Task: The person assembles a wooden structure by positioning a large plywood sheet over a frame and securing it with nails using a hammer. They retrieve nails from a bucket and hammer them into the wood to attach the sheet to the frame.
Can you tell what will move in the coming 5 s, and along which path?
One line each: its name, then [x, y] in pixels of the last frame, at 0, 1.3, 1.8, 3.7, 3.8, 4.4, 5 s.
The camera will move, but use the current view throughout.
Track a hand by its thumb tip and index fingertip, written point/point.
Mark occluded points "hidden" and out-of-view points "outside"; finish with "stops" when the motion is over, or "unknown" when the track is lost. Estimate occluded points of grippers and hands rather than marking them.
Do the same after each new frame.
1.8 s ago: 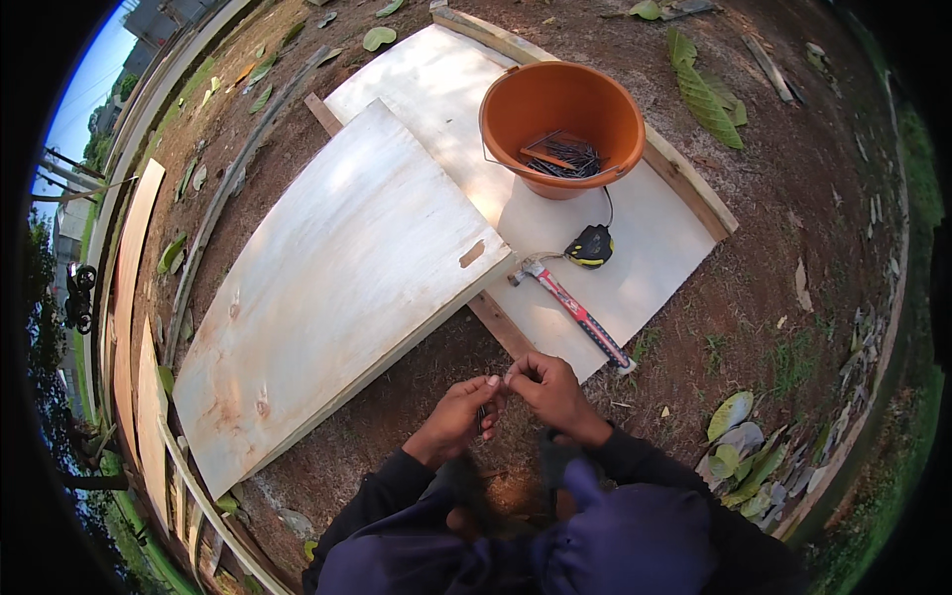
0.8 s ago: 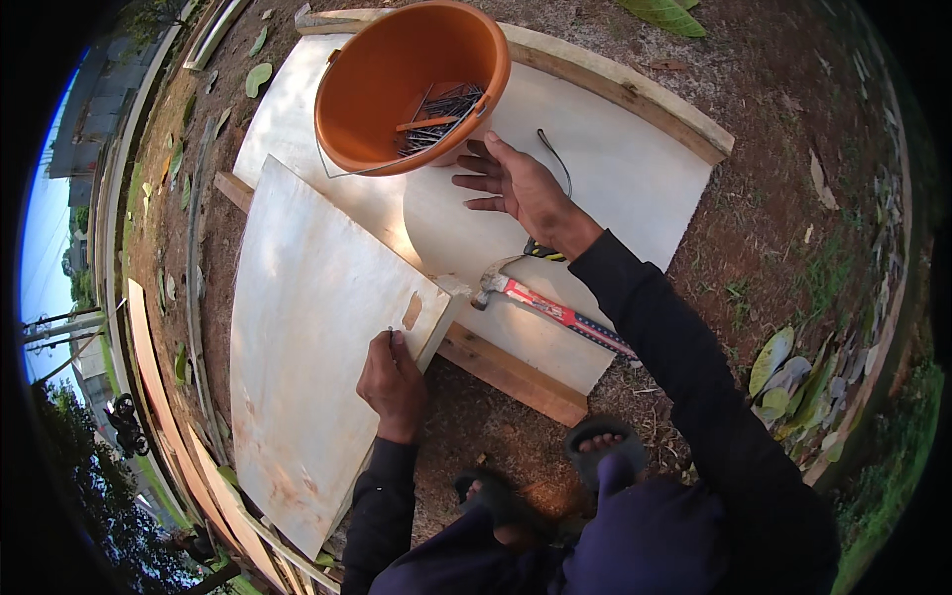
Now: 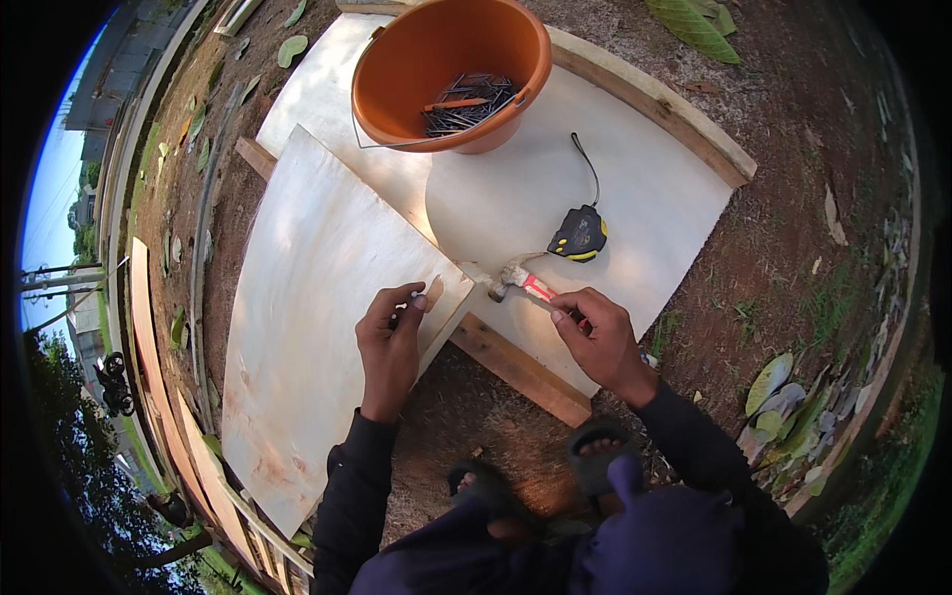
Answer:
red-handled claw hammer: [555, 302] [539, 279] [517, 298] [535, 258] [518, 267] [520, 307] [517, 218]
steel nail: [418, 295] [429, 284] [434, 283] [436, 300] stops
left hand: [419, 297]/[421, 289] [459, 272]/[461, 264] [464, 270]/[464, 263] [445, 327]/[434, 290] [446, 327]/[435, 290] [461, 313]/[437, 280] [457, 314]/[435, 283]
right hand: [559, 316]/[557, 304] [583, 372]/[581, 323] [569, 381]/[559, 318] [544, 410]/[538, 338] [541, 409]/[534, 337] [568, 373]/[558, 321] [564, 357]/[561, 291]

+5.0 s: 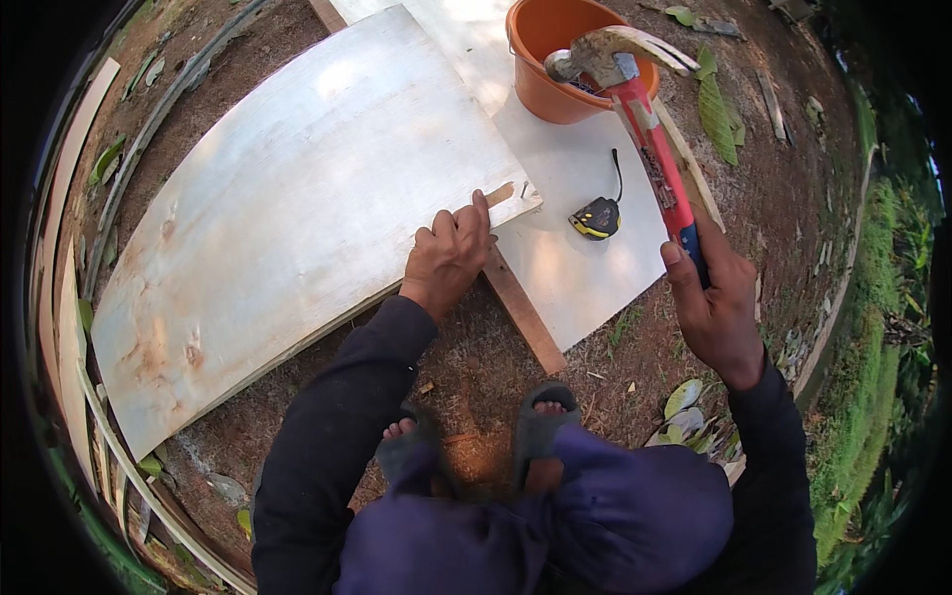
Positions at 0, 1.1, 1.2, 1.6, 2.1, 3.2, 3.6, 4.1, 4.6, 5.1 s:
red-handled claw hammer: [659, 161] [598, 229] [624, 186] [610, 205] [704, 159] [583, 233] [582, 242] [561, 310] stops
left hand: [475, 234]/[475, 196] [472, 228]/[480, 192] [466, 231]/[474, 195] [466, 230]/[476, 194] [476, 231]/[470, 193] [467, 230]/[476, 194] [482, 234]/[473, 194] [494, 314]/[502, 320] [478, 319]/[493, 306] [510, 348]/[509, 355]
right hand: [670, 252]/[675, 212] [634, 279]/[638, 240] [651, 265]/[661, 219] [640, 271]/[649, 223] [674, 257]/[694, 202] [611, 289]/[618, 251] [604, 295]/[610, 262] [575, 349]/[582, 331] [497, 372]/[499, 365] [511, 363]/[513, 364]

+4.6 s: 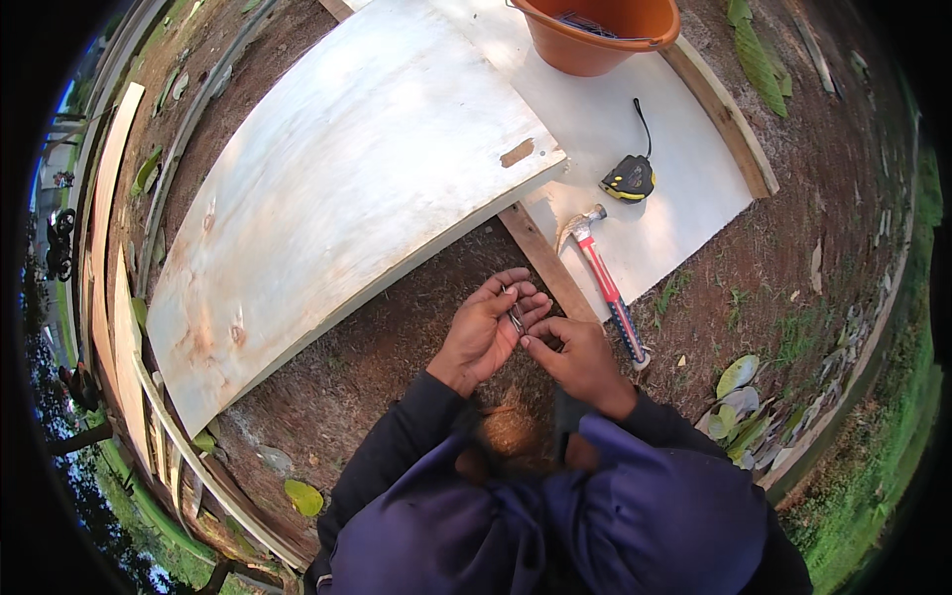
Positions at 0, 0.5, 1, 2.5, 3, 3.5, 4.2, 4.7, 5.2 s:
red-handled claw hammer: [602, 277] [602, 277] [602, 277] [401, 322] [407, 329] [459, 348] [529, 272] [494, 234] [490, 230]
steel nail: hidden [541, 321] [310, 318] [355, 204] [348, 201] [389, 192] [465, 179] stops
handful of nails: [516, 317] hidden hidden [363, 227] [355, 221] [379, 215] hidden hidden hidden
left hand: [510, 285]/[526, 272] [542, 315]/[543, 322] [329, 312]/[335, 317] [374, 211]/[381, 219] [367, 206]/[377, 216] [408, 203]/[415, 202] [470, 196]/[475, 189] stops
right hand: [530, 341]/[533, 333] [546, 331]/[549, 332] [647, 290]/[654, 272] [462, 317]/[483, 283] [464, 332]/[476, 297] [500, 364]/[531, 368] [520, 345]/[534, 329] [517, 326]/[542, 291] [515, 319]/[543, 292]

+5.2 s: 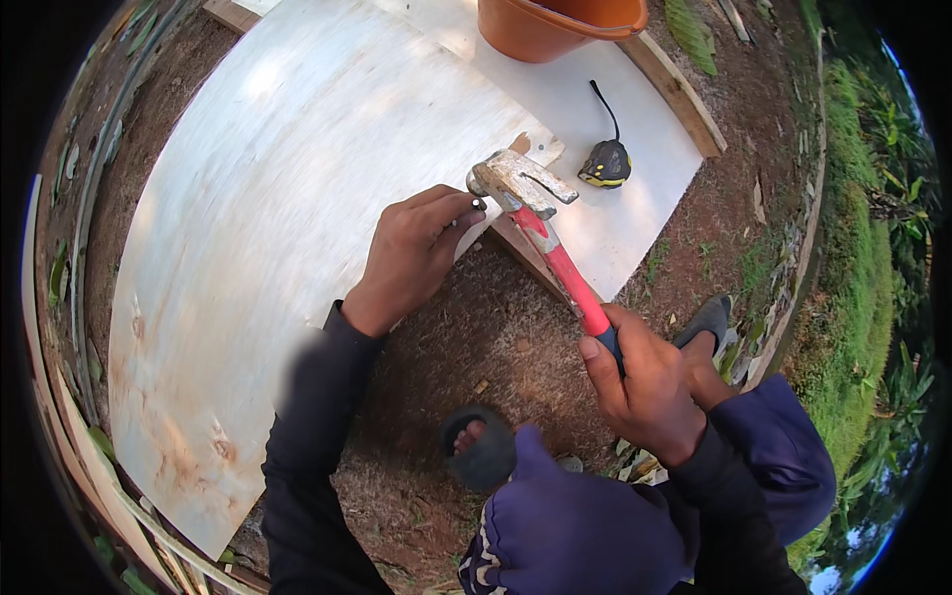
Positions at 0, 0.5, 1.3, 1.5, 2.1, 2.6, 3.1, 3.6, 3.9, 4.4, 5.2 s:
red-handled claw hammer: [567, 272] [591, 266] [596, 267] [590, 273] [607, 262] [723, 275] [819, 304] [587, 280] [828, 413] [650, 291] [562, 274]
left hand: [472, 221]/[468, 211] [470, 221]/[474, 207] [473, 220]/[478, 210] [478, 224]/[480, 214] [426, 205]/[425, 218] [425, 206]/[411, 234] [434, 219]/[421, 245] [431, 209]/[419, 237] [419, 206]/[412, 234] [418, 202]/[412, 230] [411, 199]/[403, 226]
right hand: [580, 349]/[594, 312] [596, 353]/[607, 312] [600, 354]/[616, 321] [593, 349]/[607, 332] [609, 335]/[619, 311] [654, 363]/[664, 332] [657, 352]/[662, 327] [614, 345]/[620, 326] [660, 386]/[654, 354] [617, 339]/[628, 329] [578, 332]/[597, 324]

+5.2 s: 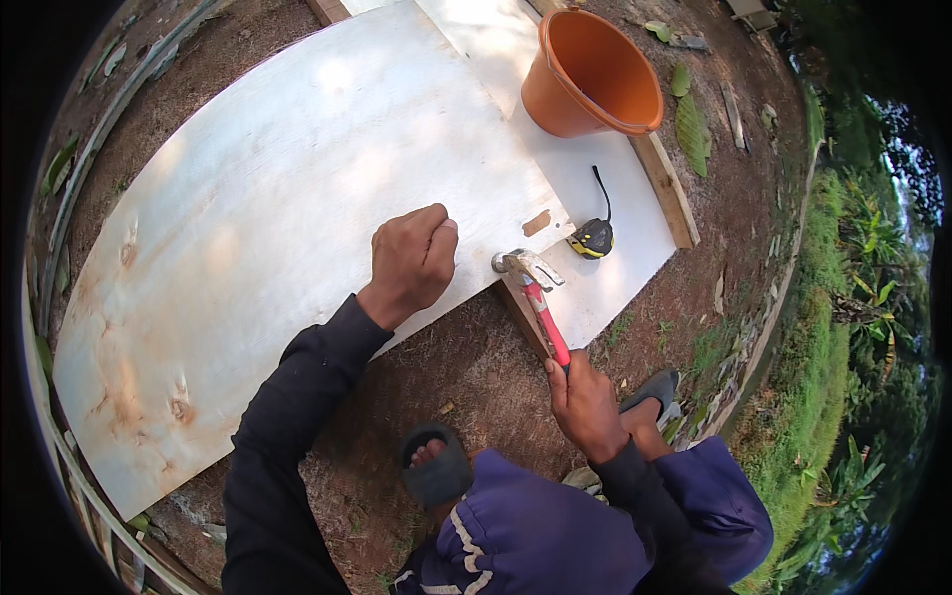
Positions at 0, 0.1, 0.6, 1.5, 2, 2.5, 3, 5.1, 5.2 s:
red-handled claw hammer: [546, 320] [549, 322] [497, 382] [485, 401] stops
orange bucket of nails: [591, 74] [591, 74] [591, 74] [602, 77] [680, 160] [732, 283] [718, 295] [735, 300] [735, 300]
large plywood sheet with brown knots: [292, 226] [292, 226] [292, 226] [274, 232] [296, 208] [356, 158] [339, 189] [356, 188] [356, 188]
left hand: [446, 222]/[431, 243] [446, 221]/[431, 242] [331, 381]/[355, 396] [222, 419]/[240, 405] [232, 395]/[248, 380] [304, 328]/[318, 322] [265, 357]/[279, 342] [510, 384]/[503, 386] [509, 383]/[503, 385]
right hand: [553, 369]/[569, 367] [547, 366]/[563, 364] [518, 397]/[531, 382] [600, 105]/[586, 117] [692, 215]/[677, 207] [725, 325]/[723, 322] [731, 341]/[728, 340] [514, 366]/[510, 361] [514, 365]/[509, 361]

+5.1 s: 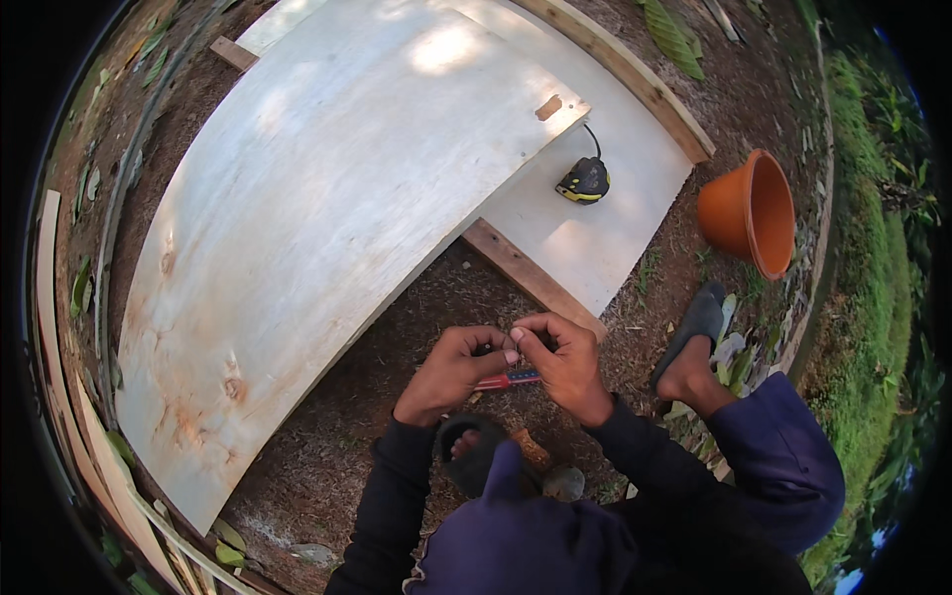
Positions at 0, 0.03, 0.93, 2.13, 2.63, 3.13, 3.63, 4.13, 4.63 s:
red-handled claw hammer: [501, 381] [501, 381] [508, 381] [538, 228] [580, 205] [576, 201] [535, 235] [524, 238] [538, 246]
steel nail: [510, 341] [510, 339] [452, 186] [457, 190] [457, 195] [458, 192] [461, 196] hidden hidden
left hand: [517, 356]/[514, 359] [516, 355]/[513, 358] [451, 195]/[452, 189] [454, 200]/[452, 191] [452, 203]/[451, 196] [453, 205]/[452, 197] [457, 205]/[456, 198] [359, 223]/[350, 210] [366, 224]/[354, 204]
right hand: [519, 336]/[516, 331] [518, 335]/[515, 331] [540, 403]/[540, 385] [582, 306]/[585, 273] [603, 307]/[602, 273] [596, 308]/[596, 277] [587, 303]/[594, 287] [573, 306]/[581, 287] [581, 306]/[591, 285]

